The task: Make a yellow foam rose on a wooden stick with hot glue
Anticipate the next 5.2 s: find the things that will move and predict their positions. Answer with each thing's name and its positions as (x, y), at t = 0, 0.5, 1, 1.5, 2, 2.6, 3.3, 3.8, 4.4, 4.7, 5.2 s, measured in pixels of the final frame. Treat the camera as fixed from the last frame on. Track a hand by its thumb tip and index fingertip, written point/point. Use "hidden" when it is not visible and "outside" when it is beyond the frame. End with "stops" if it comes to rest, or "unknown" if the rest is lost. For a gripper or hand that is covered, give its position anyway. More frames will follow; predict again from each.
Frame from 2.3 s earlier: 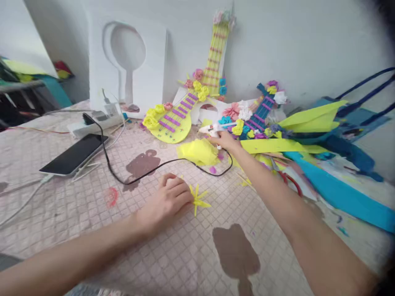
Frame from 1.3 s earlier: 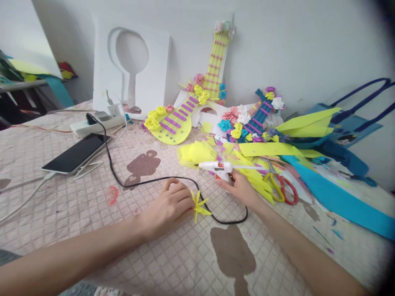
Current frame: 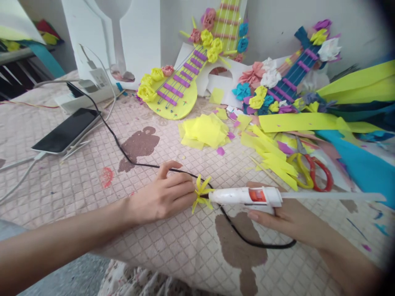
white hot glue gun: (250, 197) (247, 199) (249, 199) (255, 198) (262, 192) (259, 191) (265, 197) (259, 200) (252, 195) (270, 192) (274, 146)
yellow star-shaped foam flower: (201, 193) (201, 194) (200, 193) (201, 193) (204, 194) (203, 194) (204, 194) (205, 195) (205, 195) (205, 195) (192, 207)
left hand: (192, 196)/(196, 198) (192, 197)/(194, 199) (192, 196)/(197, 198) (197, 194)/(199, 195) (200, 195)/(201, 196) (200, 196)/(201, 193) (200, 196)/(200, 197) (199, 196)/(201, 196) (201, 197)/(201, 197) (200, 197)/(201, 197) (185, 208)/(185, 211)
right hand: (249, 212)/(241, 205) (247, 214)/(246, 210) (248, 213)/(245, 209) (250, 212)/(245, 203) (258, 208)/(252, 206) (254, 206)/(246, 200) (260, 211)/(254, 201) (256, 213)/(255, 208) (249, 209)/(253, 205) (262, 207)/(256, 196) (264, 161)/(265, 168)

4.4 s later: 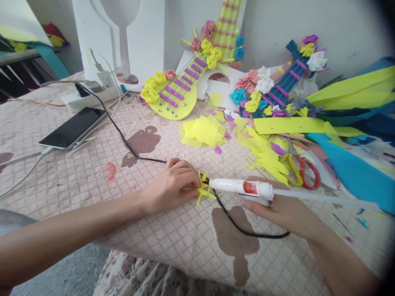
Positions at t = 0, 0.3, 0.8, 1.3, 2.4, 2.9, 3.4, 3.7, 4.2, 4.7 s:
white hot glue gun: (246, 189) (262, 185) (265, 145) (237, 120) (250, 126) (250, 126) (250, 126) (250, 126) (250, 126) (242, 121)
yellow star-shaped foam flower: (202, 189) (202, 189) (191, 197) (206, 184) (215, 186) (208, 189) (208, 187) (207, 187) (209, 189) (206, 189)
left hand: (199, 191)/(199, 191) (198, 190)/(199, 190) (185, 198)/(185, 201) (199, 185)/(199, 188) (211, 187)/(210, 189) (205, 190)/(203, 191) (205, 189)/(203, 190) (205, 190)/(203, 190) (205, 191)/(202, 176) (205, 147)/(205, 147)
right hand: (243, 202)/(247, 199) (254, 199)/(249, 191) (256, 158)/(258, 165) (230, 127)/(232, 128) (239, 185)/(232, 186) (246, 170)/(243, 173) (214, 199)/(217, 196) (216, 193)/(214, 196) (238, 181)/(236, 183) (238, 130)/(245, 134)

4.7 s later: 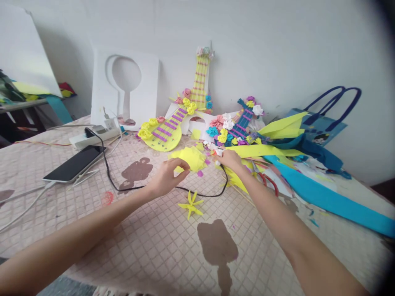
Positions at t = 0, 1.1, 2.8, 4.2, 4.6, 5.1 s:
white hot glue gun: (216, 150) (220, 148) (229, 151) (224, 153) (220, 161) (220, 161)
left hand: (187, 172)/(188, 172) (191, 143)/(191, 143) (219, 151)/(216, 148) (183, 161)/(186, 161) (184, 172)/(184, 173) (180, 206)/(181, 206)
right hand: (215, 157)/(221, 160) (217, 158)/(223, 156) (228, 156)/(227, 161) (222, 168)/(223, 159) (220, 178)/(222, 170) (221, 177)/(222, 168)

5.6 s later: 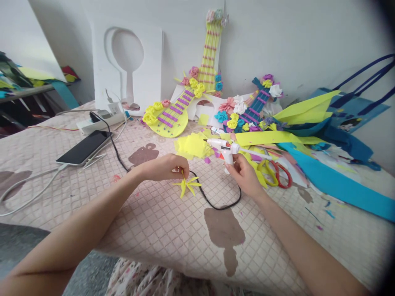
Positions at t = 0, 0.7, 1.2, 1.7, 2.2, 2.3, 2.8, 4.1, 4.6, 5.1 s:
white hot glue gun: (226, 150) (233, 144) (234, 145) (239, 142) (244, 141) (243, 141) (245, 141) (218, 156) (219, 157) (221, 158)
left hand: (184, 176)/(185, 180) (193, 159)/(203, 150) (199, 150)/(205, 138) (208, 161)/(208, 159) (208, 161)/(208, 158) (208, 161)/(207, 158) (217, 151)/(216, 150) (181, 157)/(177, 159) (177, 188)/(180, 184) (180, 178)/(182, 180)
right hand: (227, 165)/(228, 160) (232, 160)/(232, 153) (233, 160)/(233, 153) (236, 158)/(237, 151) (240, 156)/(240, 149) (240, 156)/(241, 149) (241, 155)/(242, 149) (222, 171)/(222, 164) (229, 168)/(227, 163) (253, 182)/(256, 183)

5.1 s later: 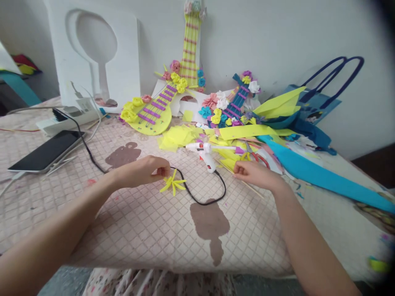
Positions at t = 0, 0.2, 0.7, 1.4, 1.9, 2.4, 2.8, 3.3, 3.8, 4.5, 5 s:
white hot glue gun: (204, 153) (204, 153) (204, 153) (204, 153) (201, 152) (211, 153) (213, 173) (206, 176) (208, 174) (219, 154) (204, 156)
yellow star-shaped foam flower: (172, 183) (173, 184) (173, 185) (175, 188) (174, 188) (175, 184) (169, 171) (170, 173) (171, 173) (172, 174) (177, 193)
left hand: (163, 177)/(165, 179) (164, 177)/(169, 178) (167, 178)/(169, 182) (167, 181)/(170, 185) (167, 181)/(168, 185) (164, 178)/(166, 182) (158, 165)/(162, 167) (162, 167)/(164, 169) (162, 166)/(164, 169) (162, 167)/(163, 169) (173, 185)/(176, 185)
right hand: (235, 174)/(238, 175) (240, 175)/(239, 176) (243, 175)/(236, 168) (241, 176)/(238, 176) (204, 166)/(208, 158) (209, 166)/(210, 166) (212, 186)/(208, 177) (205, 189)/(206, 185) (206, 188)/(206, 183) (214, 168)/(215, 167) (204, 166)/(206, 155)

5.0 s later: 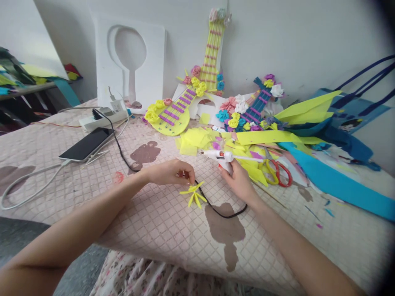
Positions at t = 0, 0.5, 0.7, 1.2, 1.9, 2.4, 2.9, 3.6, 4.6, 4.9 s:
thin wooden stick: (270, 196) hidden hidden hidden (274, 181) (214, 197) (204, 203) (209, 202) (212, 201) (213, 202)
left hand: (191, 184)/(193, 184) (187, 178)/(190, 176) (185, 174)/(186, 174) (180, 174)/(183, 172) (186, 188)/(185, 190) (181, 190)/(184, 190) (180, 199)/(186, 197) (183, 202)/(189, 200) (189, 203)/(189, 203) (188, 202)/(187, 202)
right hand: (221, 169)/(223, 158) (244, 168)/(240, 165) (252, 176)/(252, 179) (259, 179)/(256, 176) (267, 179)/(265, 179) (219, 200)/(212, 200) (201, 205)/(192, 204) (200, 203)/(196, 203) stops

